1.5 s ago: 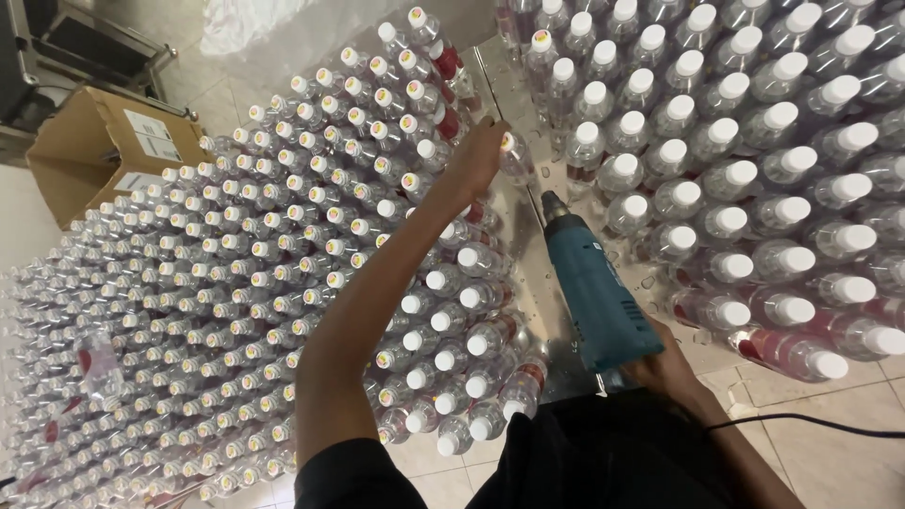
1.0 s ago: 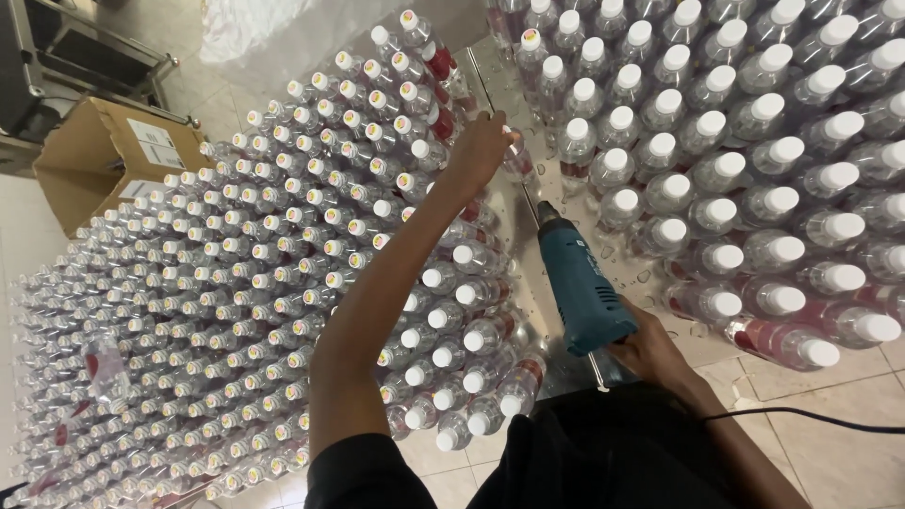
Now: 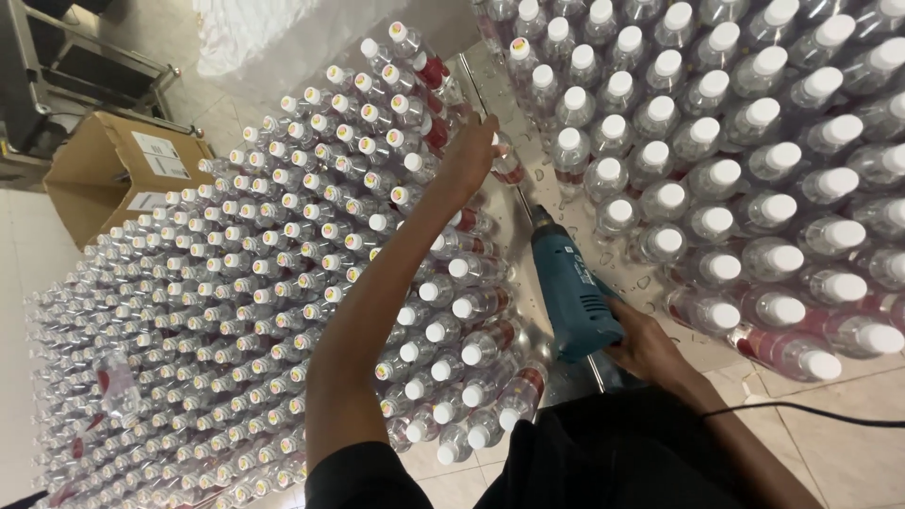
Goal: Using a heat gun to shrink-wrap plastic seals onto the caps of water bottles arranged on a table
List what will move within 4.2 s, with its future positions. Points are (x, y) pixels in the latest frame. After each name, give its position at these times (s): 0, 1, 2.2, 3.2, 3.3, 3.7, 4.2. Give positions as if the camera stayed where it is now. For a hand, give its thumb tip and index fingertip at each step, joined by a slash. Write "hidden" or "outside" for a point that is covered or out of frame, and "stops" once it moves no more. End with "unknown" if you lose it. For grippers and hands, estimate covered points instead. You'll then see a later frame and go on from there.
water bottle with yellow-stickered cap: (505, 160) (441, 77) stops
water bottle with yellow-stickered cap: (523, 69) (524, 72) (497, 173) (498, 168) (499, 169) (496, 167) (450, 104)
left hand: (504, 152)/(497, 134) (480, 73)/(527, 30) (500, 152)/(484, 137) (494, 154)/(489, 137) (488, 157)/(491, 141) (489, 155)/(486, 132) (430, 96)/(438, 77)
right hand: (602, 346)/(590, 297) (607, 349)/(592, 307) (594, 353)/(586, 323) (591, 364)/(590, 308) (593, 365)/(590, 314) (595, 363)/(591, 307) (599, 352)/(592, 307)

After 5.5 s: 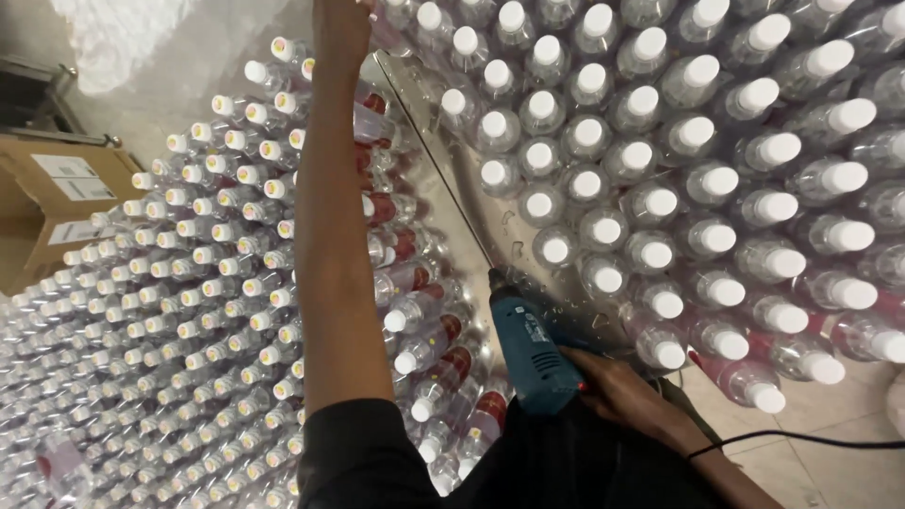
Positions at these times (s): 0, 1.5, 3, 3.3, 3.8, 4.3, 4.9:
water bottle with yellow-stickered cap: (382, 25) (445, 213) (410, 194) (366, 169) (355, 166) stops
water bottle with white cap: (461, 117) (461, 117) (461, 117) (461, 117) (467, 123) (439, 224) (433, 230)
left hand: (367, 17)/outside (451, 187)/(444, 167) (388, 170)/(388, 154) (353, 163)/(350, 148) (434, 128)/(468, 104) (443, 201)/(426, 193) (432, 214)/(432, 194)
right hand: (583, 400)/(557, 347) (561, 403)/(554, 347) (569, 404)/(562, 349) (573, 404)/(567, 350) (573, 409)/(562, 353) (577, 418)/(558, 363) (571, 422)/(554, 365)

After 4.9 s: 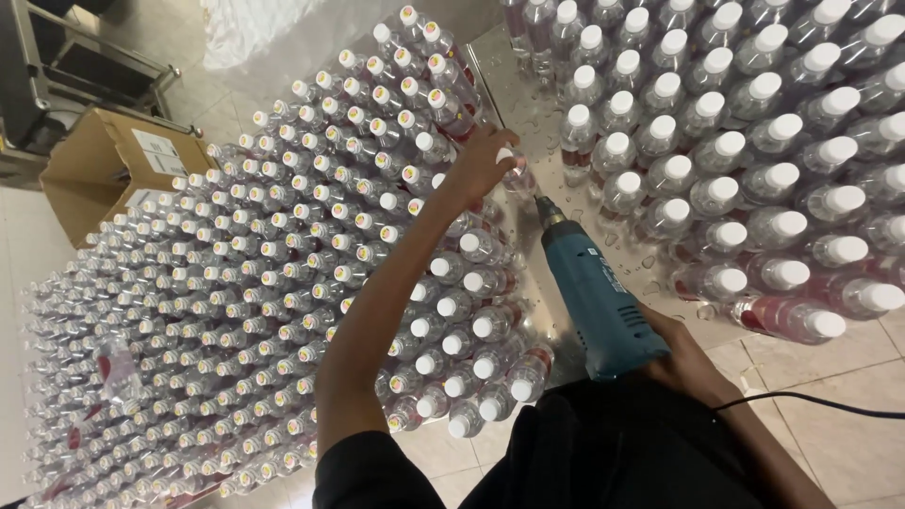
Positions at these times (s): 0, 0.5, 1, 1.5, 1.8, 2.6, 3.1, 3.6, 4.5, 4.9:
teal heat gun: (594, 294) (593, 303) (588, 303) (581, 301) (589, 306) (608, 308) (609, 305) (603, 307) (597, 308) (606, 326)
water bottle with white cap: (516, 173) (514, 175) (513, 175) (505, 174) (476, 144) (473, 136) stops
water bottle with white cap: (577, 139) (577, 139) (577, 139) (577, 139) (577, 139) (561, 156) (546, 170) (543, 174) (532, 175) (484, 171)
left hand: (515, 160)/(517, 145) (509, 159)/(511, 145) (506, 161)/(513, 148) (493, 159)/(498, 148) (474, 155)/(467, 126) (557, 142)/(558, 130) (547, 159)/(543, 146) (544, 162)/(544, 146) (520, 167)/(521, 154) (476, 169)/(478, 147)
right hand: (628, 358)/(615, 301) (624, 368)/(617, 308) (622, 359)/(611, 306) (617, 358)/(606, 302) (628, 368)/(617, 309) (639, 376)/(629, 315) (635, 370)/(632, 307) (641, 369)/(628, 308) (633, 366)/(622, 309) (637, 386)/(629, 329)

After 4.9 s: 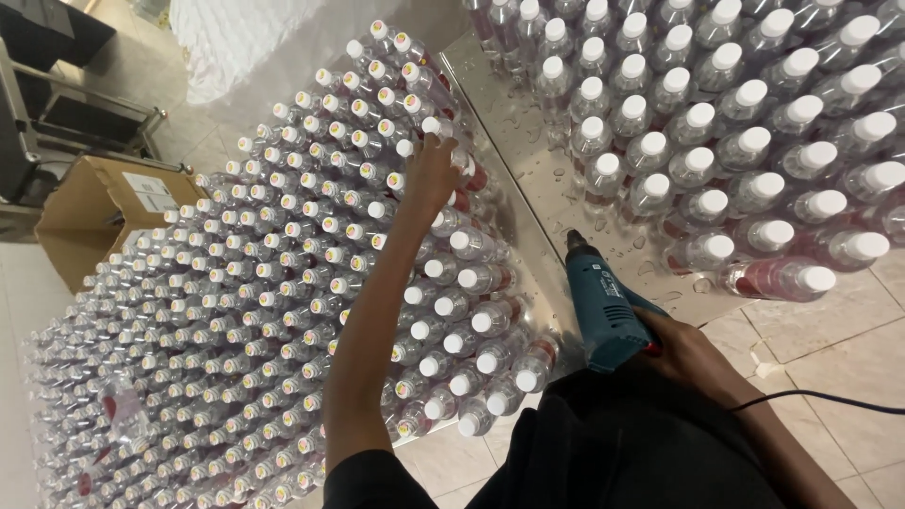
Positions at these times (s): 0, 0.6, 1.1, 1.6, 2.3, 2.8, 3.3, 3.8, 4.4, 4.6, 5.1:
teal heat gun: (602, 307) (615, 334) (639, 341) (673, 333) (664, 336) (660, 353) (660, 350) (659, 337) (667, 338) stops
water bottle with white cap: (604, 178) (604, 178) (611, 178) (581, 212) (574, 220) (571, 226) (572, 223) (571, 223) (481, 193) (493, 196) (473, 190)
water bottle with white cap: (590, 143) (590, 143) (590, 143) (590, 143) (590, 143) (590, 143) (590, 143) (590, 143) (590, 143) (590, 143) (574, 171)
left hand: (458, 168)/(458, 147) (447, 162)/(448, 142) (587, 185)/(619, 158) (581, 201)/(567, 192) (570, 198)/(555, 192) (573, 197)/(559, 184) (569, 201)/(556, 191) (564, 216)/(558, 196) (465, 190)/(463, 175) (488, 181)/(487, 159) (559, 167)/(568, 144)
right hand: (640, 364)/(625, 307) (657, 388)/(641, 334) (694, 394)/(668, 338) (724, 388)/(698, 329) (710, 398)/(694, 337) (701, 412)/(684, 353) (708, 405)/(686, 345) (721, 390)/(688, 332) (722, 385)/(694, 331) (725, 394)/(695, 339) (728, 403)/(695, 342)

